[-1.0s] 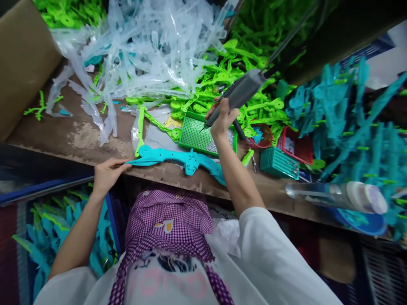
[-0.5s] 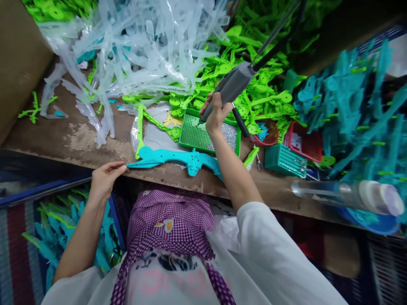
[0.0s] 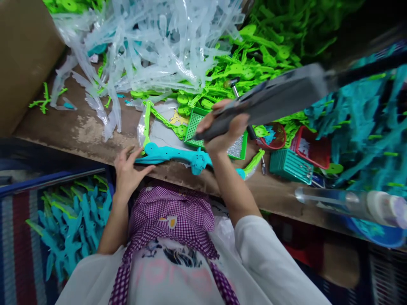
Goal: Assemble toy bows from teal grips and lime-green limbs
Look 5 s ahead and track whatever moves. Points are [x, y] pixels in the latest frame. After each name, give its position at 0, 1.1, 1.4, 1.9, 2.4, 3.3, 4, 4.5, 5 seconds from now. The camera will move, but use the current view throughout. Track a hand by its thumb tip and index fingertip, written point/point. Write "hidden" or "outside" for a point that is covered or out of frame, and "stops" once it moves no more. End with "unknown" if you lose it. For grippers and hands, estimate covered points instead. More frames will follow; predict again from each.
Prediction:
grey electric screwdriver: [261, 103] [239, 77] [235, 83] [236, 86] [226, 124] [222, 124] [196, 130] [252, 85] [247, 88]
left hand: [152, 165]/[142, 149] [159, 163]/[154, 150] [168, 162]/[165, 149] [176, 157]/[176, 150] [178, 158]/[179, 150] [179, 153]/[178, 152] [181, 157]/[175, 152] [183, 158]/[182, 149] [182, 158]/[182, 149]
right hand: [241, 113]/[211, 106] [226, 88]/[210, 91] [224, 84]/[210, 91] [222, 84]/[208, 86] [206, 137]/[189, 131] [204, 135]/[186, 137] [173, 142]/[178, 145] [242, 88]/[223, 95] [232, 89]/[219, 97]

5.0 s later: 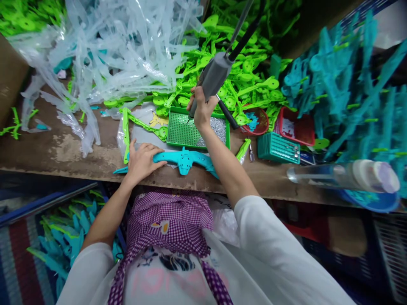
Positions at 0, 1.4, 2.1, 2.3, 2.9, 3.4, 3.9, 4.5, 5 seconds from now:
grey electric screwdriver: [212, 82] [253, 127] [282, 146] [282, 147] [268, 155] [275, 105] [204, 106] [207, 108] [335, 154]
left hand: [166, 161]/[165, 152] [171, 162]/[173, 152] [171, 161]/[171, 153] [172, 161]/[172, 152] [171, 161]/[171, 152] [172, 161]/[172, 152] [173, 161]/[172, 152] [173, 160]/[173, 151] [220, 166]/[222, 157]
right hand: [197, 86]/[189, 95] [235, 142]/[209, 132] [266, 156]/[239, 141] [264, 158]/[238, 143] [246, 160]/[234, 152] [250, 112]/[222, 102] [192, 113]/[180, 114] [195, 111]/[182, 115] [317, 161]/[279, 143]

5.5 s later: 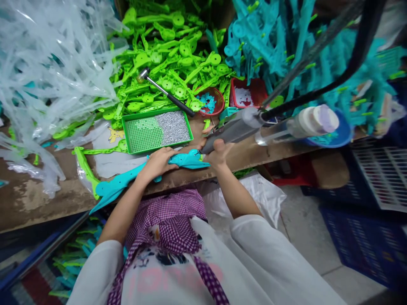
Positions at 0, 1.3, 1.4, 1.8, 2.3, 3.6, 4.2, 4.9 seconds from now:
grey electric screwdriver: [234, 130] [187, 80] [179, 78] [228, 125] [243, 127] [235, 142] [246, 138] [234, 143]
teal toy bow with lime-green limbs: [154, 166] [144, 169] [142, 169] [141, 172] stops
left hand: [177, 166]/[181, 153] [173, 174]/[177, 156] [178, 176]/[179, 155] [183, 180]/[180, 168] [201, 162]/[203, 167] [203, 176]/[201, 175] [194, 173]/[196, 172] [204, 168]/[205, 171]
right hand: [219, 139]/[203, 135] [180, 104]/[183, 101] [175, 104]/[177, 99] [211, 140]/[201, 144] [216, 151]/[204, 151] [219, 163]/[196, 151] [232, 164]/[195, 154] [220, 165]/[197, 151]

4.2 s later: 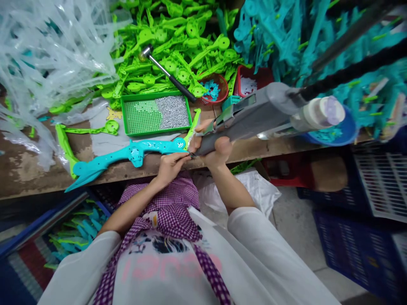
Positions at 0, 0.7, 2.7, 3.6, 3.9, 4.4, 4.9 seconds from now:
grey electric screwdriver: [245, 120] [233, 127] [214, 133] [45, 69] stops
teal toy bow with lime-green limbs: [135, 152] [135, 152] [135, 152] [132, 156] [127, 155] stops
left hand: [189, 158]/[191, 157] [200, 155]/[201, 158] [200, 154]/[199, 158] [168, 165]/[174, 151] [168, 169]/[175, 153] [164, 166]/[169, 149] [184, 153]/[175, 153]
right hand: [225, 139]/[191, 133] [215, 141]/[194, 131] [198, 144]/[189, 143] [191, 124]/[192, 122] [176, 118]/[177, 114] [202, 109]/[192, 114] [219, 122]/[218, 114]

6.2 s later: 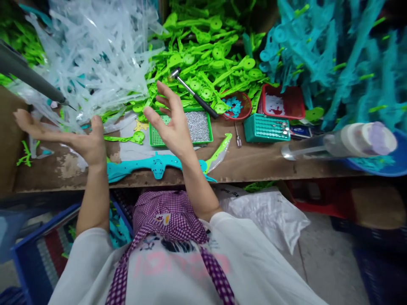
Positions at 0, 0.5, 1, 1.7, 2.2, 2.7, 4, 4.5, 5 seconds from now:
grey electric screwdriver: [22, 72] [111, 101] [183, 91] [176, 89] [212, 102] [236, 151] hidden [48, 83] [48, 83]
left hand: [103, 123]/[21, 112] [135, 133]/[123, 111] [141, 170]/[144, 160] [141, 167]/[143, 159] [172, 172]/[174, 164] [186, 172]/[192, 160] [141, 171]/[137, 160] [99, 171]/[95, 165] [88, 175]/[91, 172]
right hand: [143, 103]/[150, 81] [104, 120]/[103, 102] [166, 91]/[167, 97] [166, 90]/[160, 96] [216, 112]/[203, 109] [233, 161]/[214, 148] unknown

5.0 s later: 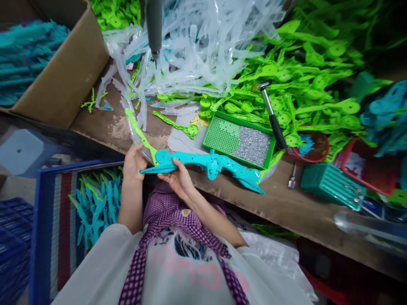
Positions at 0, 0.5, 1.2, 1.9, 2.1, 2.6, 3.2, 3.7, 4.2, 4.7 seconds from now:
teal toy bow with lime-green limbs: [212, 164] [212, 161] [202, 163] [211, 161] [216, 160] [223, 157] [220, 155] [219, 159] [219, 162] [217, 162]
left hand: [145, 144]/[145, 141] [139, 130]/[143, 135] [139, 129]/[137, 132] unknown
right hand: [171, 157]/[164, 161] [171, 153]/[164, 159] [280, 176]/[276, 176] [316, 173]/[303, 182] [325, 173]/[309, 183] [330, 172]/[314, 180] [349, 202]/[320, 201] [336, 198]/[307, 196] [330, 206]/[309, 200] [256, 185]/[266, 173]

